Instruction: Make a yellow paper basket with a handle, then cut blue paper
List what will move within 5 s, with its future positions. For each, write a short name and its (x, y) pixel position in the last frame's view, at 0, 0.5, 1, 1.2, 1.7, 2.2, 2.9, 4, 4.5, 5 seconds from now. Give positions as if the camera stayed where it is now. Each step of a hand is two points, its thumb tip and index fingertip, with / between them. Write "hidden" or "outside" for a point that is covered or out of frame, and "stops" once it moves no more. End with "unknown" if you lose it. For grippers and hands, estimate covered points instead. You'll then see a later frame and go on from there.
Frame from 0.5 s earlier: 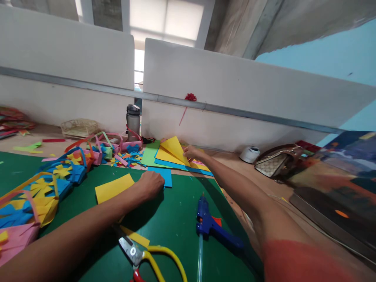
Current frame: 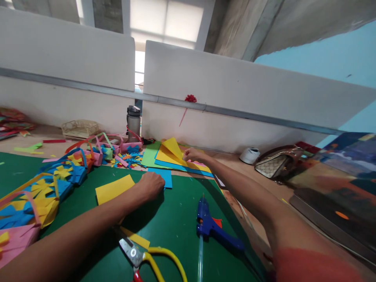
blue paper sheet: (163, 178) (163, 178) (163, 178) (163, 178) (162, 177) (163, 177) (162, 179) (175, 218) outside outside
yellow paper sheet: (172, 152) (180, 162) stops
left hand: (156, 188)/(157, 188) (154, 189)/(155, 190) (156, 189)/(156, 189) (152, 186)/(153, 184) (156, 189)/(152, 182) (151, 180)/(153, 182) (152, 184)/(156, 181) (161, 200)/(160, 194) (140, 241)/(175, 258) (148, 256)/(165, 250)
right hand: (181, 157)/(182, 156) (172, 168)/(173, 167) (169, 168)/(169, 165) (171, 172)/(173, 169) (174, 184)/(170, 185) (176, 183)/(171, 183) (177, 180)/(171, 183) (181, 217)/(183, 219) outside outside

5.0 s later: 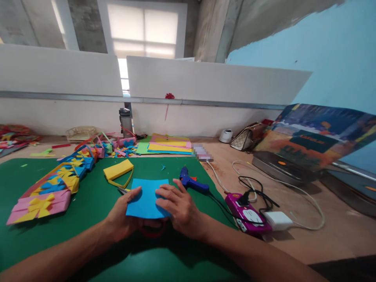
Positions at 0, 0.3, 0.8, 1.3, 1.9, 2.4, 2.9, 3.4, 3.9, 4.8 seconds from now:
blue paper sheet: (147, 198) (143, 193) (147, 197) (149, 199) (155, 195) (156, 198) (153, 186) (158, 164) (149, 168) (117, 159)
red and yellow scissors: (150, 226) (150, 226) (150, 226) (150, 226) (150, 226) (150, 226) (150, 226) (150, 226) (148, 208) (162, 191)
left hand: (145, 188)/(157, 190) (139, 184)/(153, 185) (146, 189)/(157, 189) (150, 193)/(158, 195) (152, 208)/(153, 176) (158, 216)/(157, 180) (149, 185)/(153, 195) (144, 159)/(144, 163) (133, 158)/(132, 156) (117, 158)/(120, 158)
right hand: (164, 208)/(156, 205) (160, 211)/(155, 199) (151, 217)/(153, 208) (152, 217)/(154, 211) (152, 216)/(160, 216) (157, 208)/(161, 215) (162, 197)/(161, 201) (172, 179)/(175, 187) (156, 209)/(154, 203) (161, 204)/(159, 186)

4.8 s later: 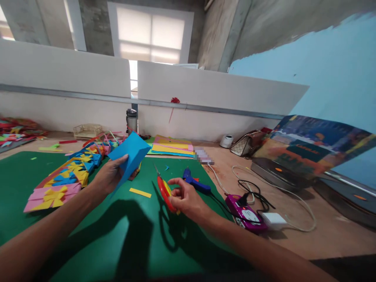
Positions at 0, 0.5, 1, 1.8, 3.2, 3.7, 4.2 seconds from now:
blue paper sheet: (129, 157) (153, 194) (152, 196) (163, 196) (152, 206) (156, 215) (159, 205)
red and yellow scissors: (164, 190) (181, 182) (183, 183) (192, 175) (184, 185) (179, 192) (178, 189)
left hand: (129, 156)/(132, 156) (146, 175)/(144, 179) (144, 175)/(132, 184) (154, 188)/(155, 172) (149, 179)/(154, 178) (160, 191)/(155, 199) (164, 185)/(160, 194)
right hand: (168, 200)/(166, 184) (166, 191)/(169, 185) (169, 193)/(168, 189) (175, 187)/(177, 174) (168, 196)/(169, 175) (164, 200)/(164, 179) (166, 196)/(164, 177)

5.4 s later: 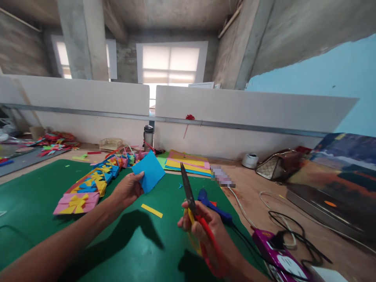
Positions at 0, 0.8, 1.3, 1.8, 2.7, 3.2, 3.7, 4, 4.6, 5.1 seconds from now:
blue paper sheet: (149, 172) (149, 172) (150, 172) (150, 173) (156, 180) (156, 180) (156, 179) (156, 180) (155, 180) (162, 189)
red and yellow scissors: (194, 215) (187, 225) (186, 226) (186, 226) (191, 227) (192, 227) (193, 228) stops
left hand: (148, 173)/(150, 169) (147, 171)/(148, 171) (147, 172)/(151, 169) (148, 173)/(149, 172) (153, 179)/(154, 177) (153, 179)/(153, 179) (153, 179)/(152, 180) (153, 178)/(152, 179) (153, 179)/(153, 180) (158, 187)/(160, 186)
right hand: (196, 220)/(184, 204) (191, 225)/(175, 227) (190, 225)/(175, 227) (189, 225)/(175, 227) (195, 230)/(177, 226) (196, 228)/(182, 228) (194, 227)/(185, 231) (193, 231)/(183, 233) (198, 243)/(179, 225) (201, 246)/(179, 225)

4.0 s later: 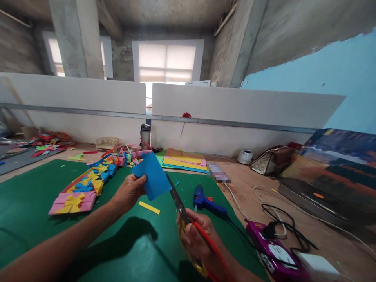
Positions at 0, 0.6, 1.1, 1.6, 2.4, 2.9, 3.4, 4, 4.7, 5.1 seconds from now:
blue paper sheet: (153, 176) (152, 176) (158, 185) (160, 187) (160, 186) (161, 189) (166, 196) (168, 199) (167, 199) (168, 203)
left hand: (149, 175)/(149, 176) (149, 175)/(150, 177) (155, 183)/(157, 182) (156, 185)/(160, 183) (155, 184)/(159, 182) (156, 186)/(159, 184) (159, 192)/(162, 192) (161, 194)/(166, 192) (162, 195)/(167, 194) (163, 197)/(168, 196)
right hand: (188, 223)/(179, 226) (193, 234)/(175, 218) (195, 236)/(175, 218) (196, 229)/(178, 220) (192, 228)/(179, 221) (196, 240)/(178, 219) (198, 236)/(179, 195) (198, 229)/(176, 197) (195, 231)/(178, 197) (195, 234)/(180, 196)

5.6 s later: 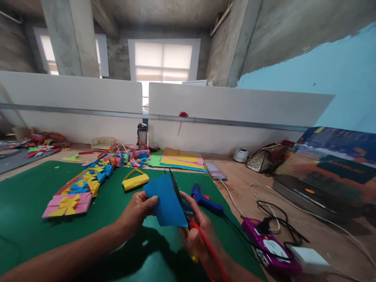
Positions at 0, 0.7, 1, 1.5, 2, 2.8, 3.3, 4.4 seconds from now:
blue paper sheet: (166, 201) (166, 201) (149, 175) (158, 191) (157, 193) (159, 202) (158, 204) (182, 179)
red and yellow scissors: (189, 222) (193, 215) (197, 179) (168, 172) stops
left hand: (160, 196)/(164, 196) (160, 196)/(164, 196) (146, 175)/(143, 176) (153, 187)/(152, 190) (154, 190)/(153, 191) (158, 195)/(158, 194) (158, 196)/(158, 195) (162, 195)/(159, 186)
right hand: (195, 229)/(178, 193) (195, 215)/(184, 193) (180, 174)/(185, 164) (167, 172)/(169, 169) (171, 184)/(171, 190) (171, 214)/(173, 199) (171, 215)/(174, 210) (189, 183)/(188, 186)

